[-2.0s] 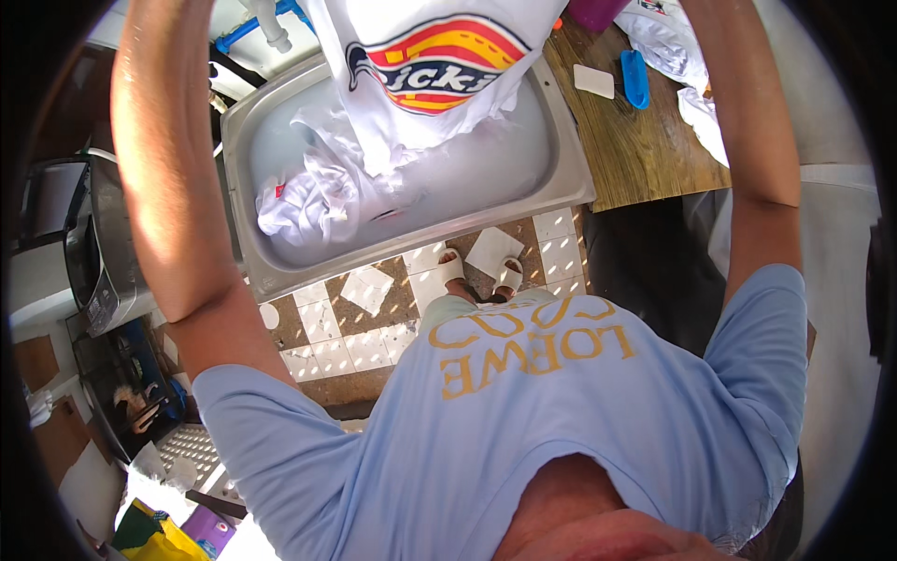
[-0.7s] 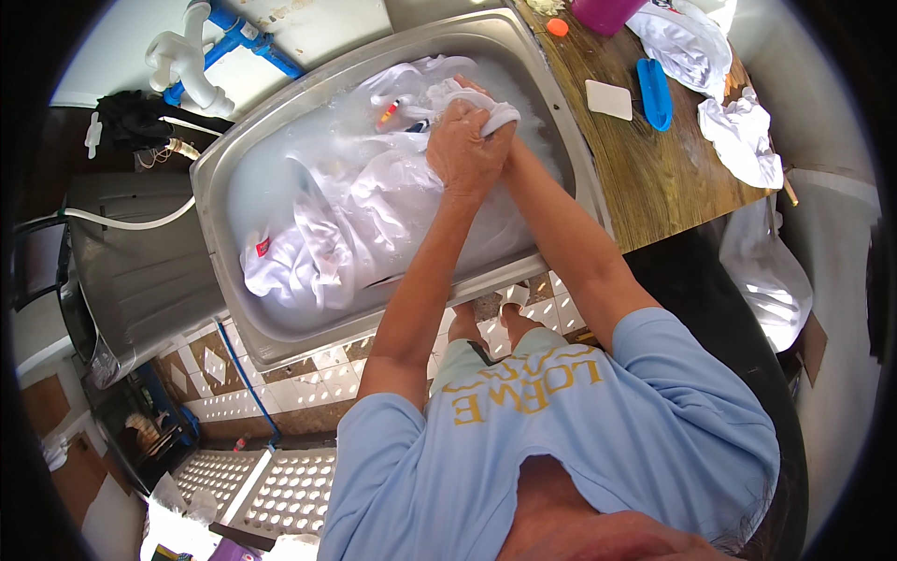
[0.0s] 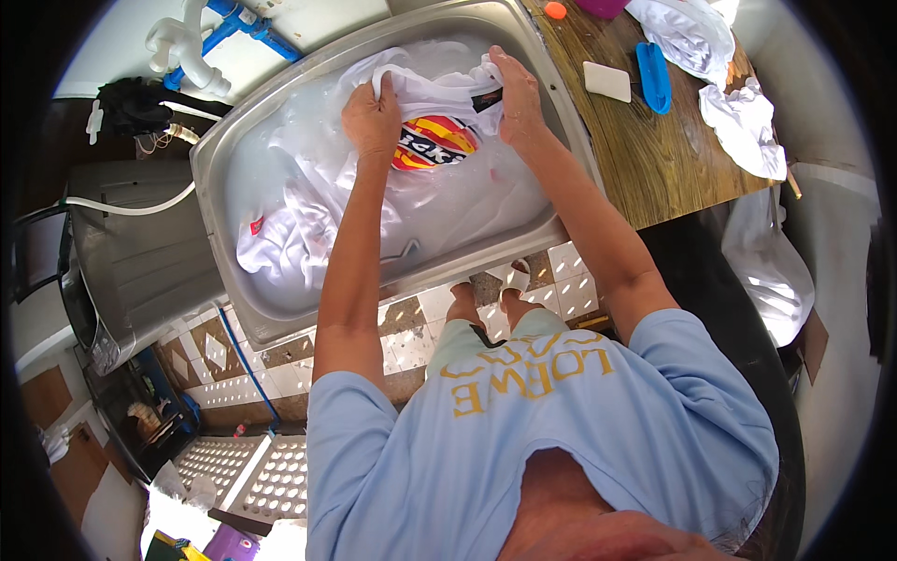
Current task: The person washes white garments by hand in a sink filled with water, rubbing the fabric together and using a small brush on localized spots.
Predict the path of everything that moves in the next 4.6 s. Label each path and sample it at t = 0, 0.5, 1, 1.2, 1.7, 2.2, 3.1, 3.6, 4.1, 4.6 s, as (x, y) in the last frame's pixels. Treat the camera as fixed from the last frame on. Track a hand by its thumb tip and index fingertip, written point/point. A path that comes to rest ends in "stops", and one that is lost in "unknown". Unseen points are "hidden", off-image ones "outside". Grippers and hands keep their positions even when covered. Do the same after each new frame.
white T-shirt with large Dickies logo: (432, 137) (420, 138) (425, 99) (453, 101) (443, 112) (451, 128) (477, 73) (441, 125) stops
left hand: (402, 80)/(393, 92) (412, 111)/(412, 101) (393, 146)/(379, 114) (387, 114)/(391, 99) (433, 137)/(421, 103) (513, 77)/(492, 94) (469, 29)/outside (391, 119)/(378, 114) (383, 129)/(370, 119) (507, 84)/(491, 95)
right hand: (474, 63)/(461, 72) (425, 109)/(436, 82) outside outside (459, 42)/(444, 44) (441, 63)/(425, 69) outside (460, 86)/(485, 76) (453, 71)/(445, 70) (447, 66)/(427, 70)

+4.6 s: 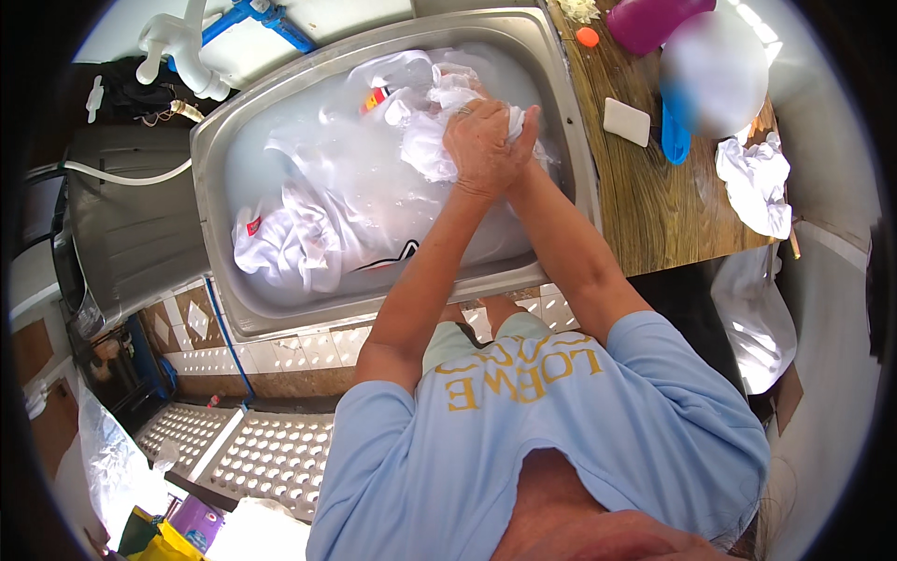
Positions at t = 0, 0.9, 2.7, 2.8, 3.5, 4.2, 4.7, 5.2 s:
white T-shirt with large Dickies logo: (446, 137) (441, 135) (436, 139) (438, 137) (470, 133) (438, 131) (388, 114) (376, 119)
left hand: (520, 109)/(501, 118) (422, 116)/(407, 111) (451, 139)/(436, 91) (459, 152)/(443, 95) (380, 111)/(416, 101) (377, 122)/(378, 96) (315, 82)/(330, 73) (333, 94)/(318, 87)
right hand: (461, 76)/(440, 78) (458, 125)/(462, 99) (430, 155)/(449, 88) (417, 157)/(435, 90) (545, 44)/(475, 48) (472, 58)/(426, 80) (442, 98)/(416, 85) (425, 87)/(408, 105)

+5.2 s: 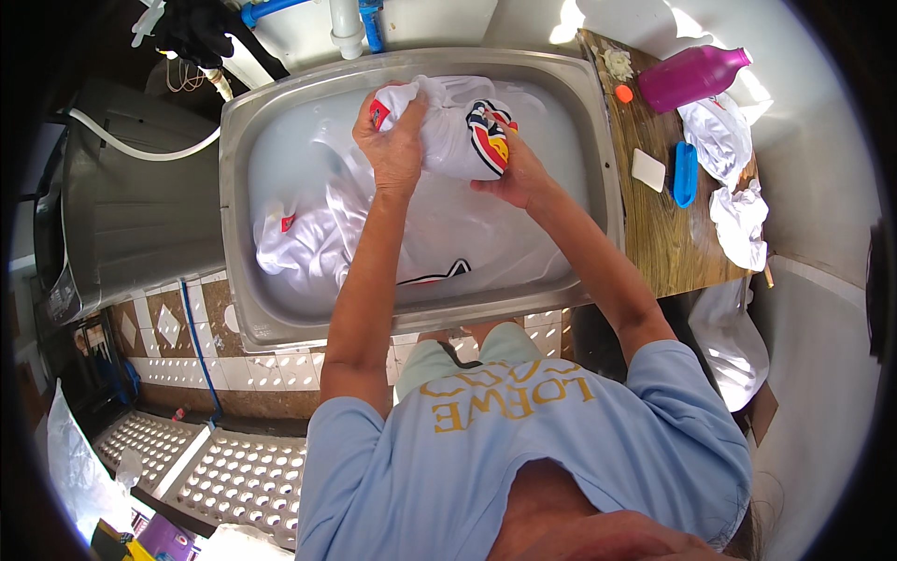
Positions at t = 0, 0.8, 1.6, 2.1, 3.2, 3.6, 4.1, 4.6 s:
white T-shirt with large Dickies logo: (448, 133) (479, 120) (463, 179) (438, 179) (424, 196) hidden hidden hidden
left hand: (421, 97)/(405, 87) (434, 87)/(418, 80) (499, 239)/(489, 226) (466, 229)/(455, 210) (412, 215)/(399, 197) unknown
right hand: (497, 114)/(470, 127) (528, 102)/(525, 92) (447, 144)/(439, 156) (433, 133)/(408, 141) (399, 187)/(386, 184) (401, 132)/(386, 143) (471, 152)/(470, 144) (484, 118)/(495, 99)

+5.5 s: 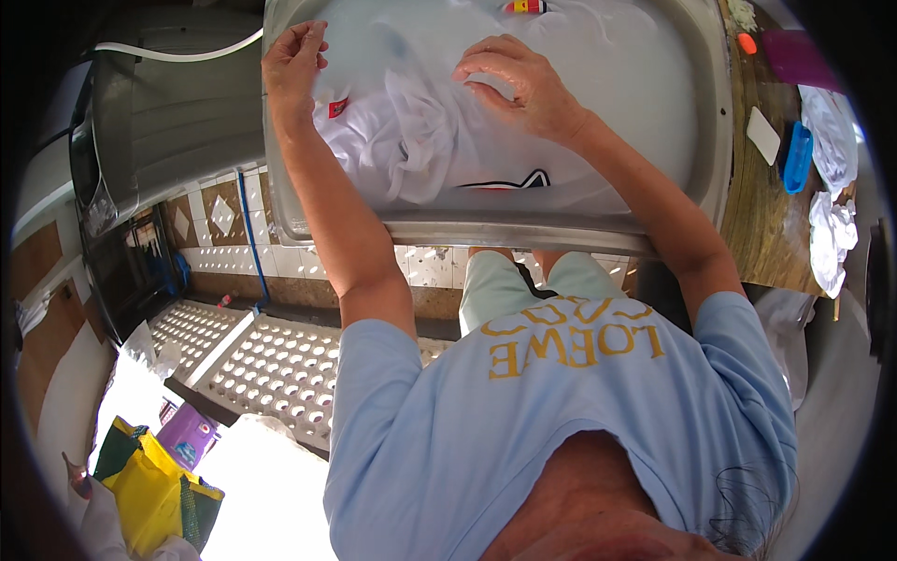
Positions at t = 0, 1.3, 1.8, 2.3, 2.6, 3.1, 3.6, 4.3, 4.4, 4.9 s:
white shirt with red tag and logo: (399, 140) (406, 126) (403, 128) (388, 138) (408, 134) (390, 120) (458, 114) (456, 117) (424, 126) (443, 114)
left hand: (320, 25)/(325, 26) (338, 132)/(355, 113) (345, 114)/(373, 82) (354, 125)/(378, 89) (355, 137)/(374, 97) (306, 112)/(307, 102) (397, 106)/(392, 116) (559, 64)/(532, 90) (545, 70)/(520, 95) (527, 33)/(503, 60)
right hand: (477, 86)/(462, 73) (432, 63)/(430, 60) (417, 76)/(410, 59) (397, 106)/(398, 81) (421, 90)/(416, 88) (452, 12)/(453, 35) (537, 55)/(561, 65) (507, 36)/(487, 44) (497, 48)/(479, 58) (517, 39)/(502, 53)

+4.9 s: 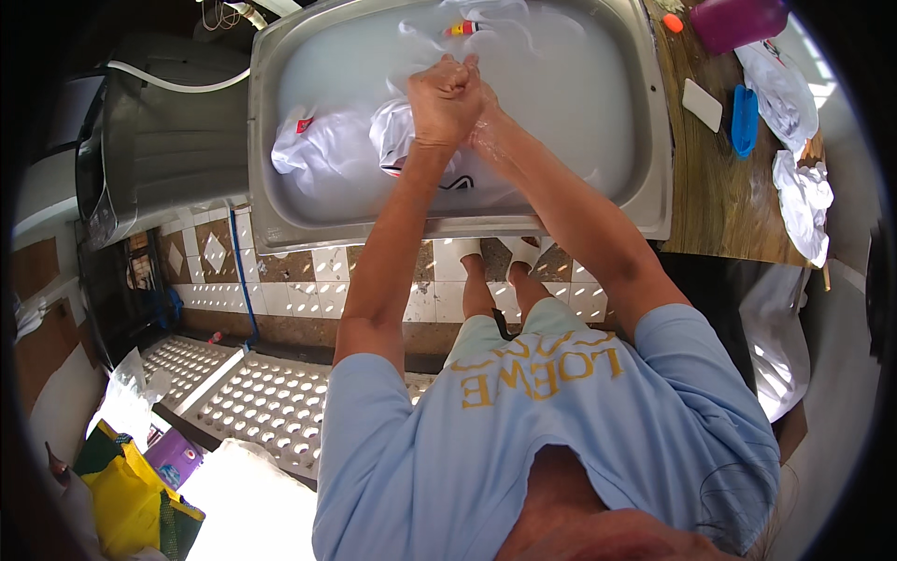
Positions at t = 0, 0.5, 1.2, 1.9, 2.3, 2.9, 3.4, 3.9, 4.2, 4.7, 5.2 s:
white shirt with red tag and logo: (392, 137) (413, 125) (409, 139) (403, 137) (426, 109) (437, 128) (432, 128) (409, 133) (424, 124) (402, 127) (391, 99)
left hand: (452, 53)/(434, 80) (401, 91)/(392, 103) (491, 58)/(469, 80) (384, 113)/(382, 105) (409, 105)/(403, 99) (417, 112)/(407, 105) (562, 98)/(535, 111) (438, 31)/(429, 51) (534, 70)/(514, 90) (436, 30)/(422, 61) (329, 55)/(333, 69)
right hand: (447, 61)/(436, 75) (487, 26)/(480, 54) (463, 48)/(448, 67) (446, 42)/(447, 58) (495, 31)/(496, 32) (497, 81)/(498, 73) (484, 57)/(463, 53) (456, 39)/(454, 56) (466, 35)/(455, 51) (465, 30)/(456, 50) (494, 1)/(471, 25)

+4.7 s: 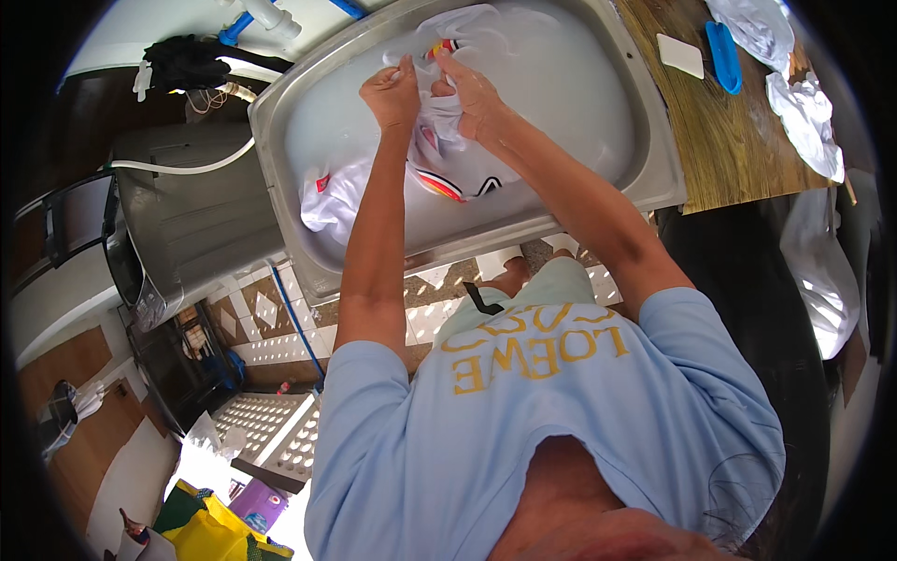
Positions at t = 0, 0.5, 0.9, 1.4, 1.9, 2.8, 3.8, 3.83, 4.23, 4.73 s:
white shirt with red tag and logo: (428, 147) (411, 124) (403, 131) (407, 121) (398, 118) (404, 123) (439, 136) (430, 137) (451, 143) (464, 122)
left hand: (435, 49)/(430, 81) (342, 95)/(350, 107) (326, 107)/(332, 114) (349, 111)/(354, 112) (320, 86)/(338, 80) (345, 107)/(339, 96) (512, 73)/(501, 95) (487, 62)/(476, 88) (431, 72)/(428, 95) (430, 75)/(441, 87)
right hand: (461, 43)/(459, 64) (480, 11)/(465, 38) (473, 18)/(461, 34) (480, 24)/(463, 22) (454, 37)/(452, 45) (481, 39)/(492, 40) (470, 66)/(449, 75) (464, 68)/(445, 77) (448, 69)/(443, 80) (472, 63)/(467, 69)

